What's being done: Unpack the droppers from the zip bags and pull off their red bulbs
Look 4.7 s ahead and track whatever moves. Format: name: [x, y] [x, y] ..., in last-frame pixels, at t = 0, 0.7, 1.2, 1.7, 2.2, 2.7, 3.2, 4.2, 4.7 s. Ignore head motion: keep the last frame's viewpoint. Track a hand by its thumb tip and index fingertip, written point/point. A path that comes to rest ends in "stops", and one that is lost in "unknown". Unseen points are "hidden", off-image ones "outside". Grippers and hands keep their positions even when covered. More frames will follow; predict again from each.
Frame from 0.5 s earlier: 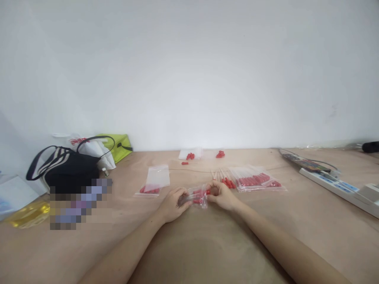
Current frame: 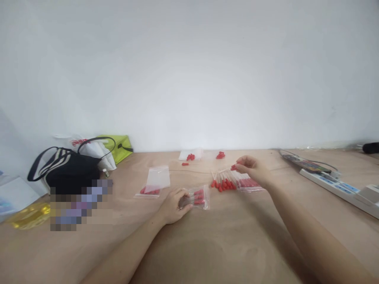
droppers with red bulbs: [230, 169] [214, 182] hidden hidden hidden hidden hidden hidden hidden
droppers with red bulbs: hidden hidden hidden hidden [207, 196] [233, 165] [231, 181] hidden hidden
dropper with red bulb: hidden hidden hidden hidden hidden [201, 195] [201, 195] [210, 192] [226, 180]
left hand: [191, 205]/[190, 201] [191, 205]/[190, 201] [192, 202]/[191, 202] [191, 202]/[193, 199] [192, 202]/[196, 193] [194, 211]/[199, 197] [196, 214]/[199, 196] [191, 204]/[196, 197] [188, 198]/[193, 195]
right hand: [234, 166]/[237, 165] [220, 187]/[217, 187] [209, 199]/[208, 199] unknown

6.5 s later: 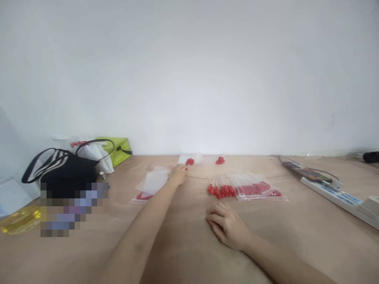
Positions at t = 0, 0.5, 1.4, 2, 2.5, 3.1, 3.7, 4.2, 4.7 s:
clear zip bag: [145, 195] [145, 195] [148, 195] [125, 194] [184, 186] [193, 194] [193, 194] [193, 195] [195, 197]
dropper with red bulb: [185, 169] [193, 174] hidden hidden hidden hidden hidden hidden hidden
left hand: [186, 172]/[187, 169] [193, 176]/[192, 176] [149, 196]/[139, 189] [118, 189]/[119, 179] [182, 185]/[178, 184] [192, 211]/[194, 203] [191, 205]/[190, 208] [193, 208]/[191, 210] [195, 206]/[195, 210]
right hand: [212, 222]/[207, 223] [218, 218]/[214, 220] [213, 218]/[211, 221] [213, 219]/[210, 221] [214, 219]/[210, 220] [204, 202]/[205, 206] [204, 205]/[204, 208] [200, 209]/[196, 210] [201, 208]/[199, 211]

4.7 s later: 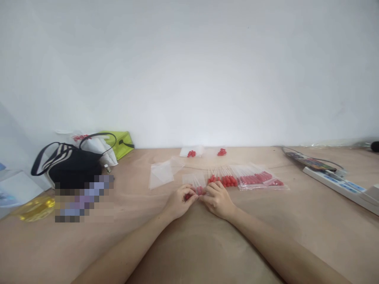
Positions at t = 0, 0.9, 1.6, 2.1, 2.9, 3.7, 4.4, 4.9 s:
clear zip bag: [196, 186] [199, 211] [203, 204] [201, 202] [201, 202] [201, 204] [190, 203] [189, 204]
bunch of red-bulb droppers: hidden hidden hidden hidden [209, 203] [215, 200] [234, 180] [204, 174]
left hand: [197, 196]/[196, 199] [196, 208]/[200, 193] [196, 207]/[198, 200] [196, 207]/[198, 200] [197, 206]/[199, 202] [197, 206]/[199, 202] [184, 205]/[188, 198] [202, 169]/[201, 174]
right hand: [203, 197]/[200, 200] [219, 209]/[217, 213] [214, 213]/[210, 205] [217, 213]/[210, 206] [216, 210]/[213, 205] [222, 207]/[220, 203] [241, 179]/[242, 178] [202, 177]/[199, 176]

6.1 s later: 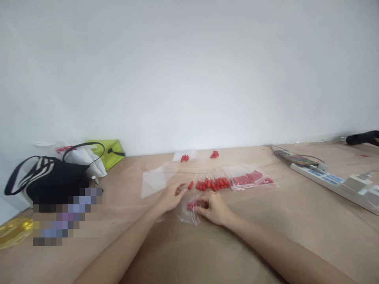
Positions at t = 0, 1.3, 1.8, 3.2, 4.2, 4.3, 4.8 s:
dropper with red bulb: [191, 185] [173, 180] [173, 180] hidden hidden hidden hidden
small bunch of red-bulb droppers: [191, 205] [198, 213] [219, 196] [196, 186] stops
left hand: [187, 192]/[188, 186] [187, 221]/[189, 200] [186, 223]/[188, 200] [196, 179]/[196, 180] [200, 181]/[198, 179] [199, 180]/[197, 178] [183, 187]/[187, 187]
right hand: [194, 210]/[191, 208] [200, 218]/[201, 214] [224, 194]/[222, 192] [198, 190]/[195, 186] [218, 200]/[215, 203] [218, 201]/[215, 202] [211, 201]/[205, 198]

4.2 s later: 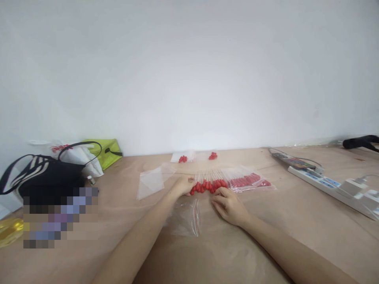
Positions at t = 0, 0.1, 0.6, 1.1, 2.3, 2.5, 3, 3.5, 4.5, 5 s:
clear zip bag: [184, 219] [184, 219] [184, 219] [185, 218] [143, 192] [145, 187] stops
clear zip bag: [244, 178] [244, 178] [244, 178] [244, 178] [244, 178] [244, 178] [244, 178] [256, 168] [196, 225] [191, 222]
left hand: [198, 182]/[196, 180] [197, 182]/[195, 180] [180, 188]/[185, 188] [177, 225]/[178, 201] [136, 176]/[132, 171] [142, 171]/[138, 166] [159, 190]/[159, 181] [168, 201]/[172, 194] [191, 243]/[200, 216] [190, 217]/[198, 211]
right hand: [216, 203]/[213, 205] [215, 203]/[213, 204] [209, 203]/[202, 200] [206, 206]/[202, 209] [253, 173]/[259, 171] [252, 177]/[258, 175] [252, 180]/[259, 186] [267, 167]/[268, 173] [203, 208]/[206, 203] [200, 227]/[205, 207]

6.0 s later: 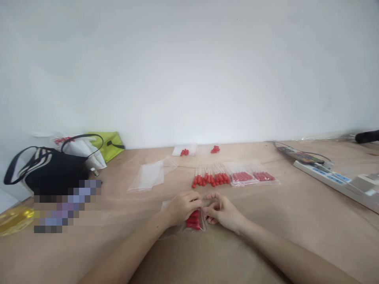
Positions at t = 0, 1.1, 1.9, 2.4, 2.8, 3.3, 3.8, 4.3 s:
clear zip bag: [188, 219] [190, 218] [192, 211] [195, 211] [193, 209] stops
left hand: [200, 205]/[199, 211] [199, 208]/[196, 214] [186, 218]/[192, 204] [188, 219]/[190, 211] [189, 215]/[188, 211] [189, 216]/[191, 208] [189, 218]/[194, 206] [188, 218]/[194, 206]
right hand: [200, 211]/[207, 200] [206, 211]/[208, 197] [203, 223]/[201, 209] [199, 215]/[207, 213] [202, 212]/[204, 210] [204, 224]/[204, 212] stops

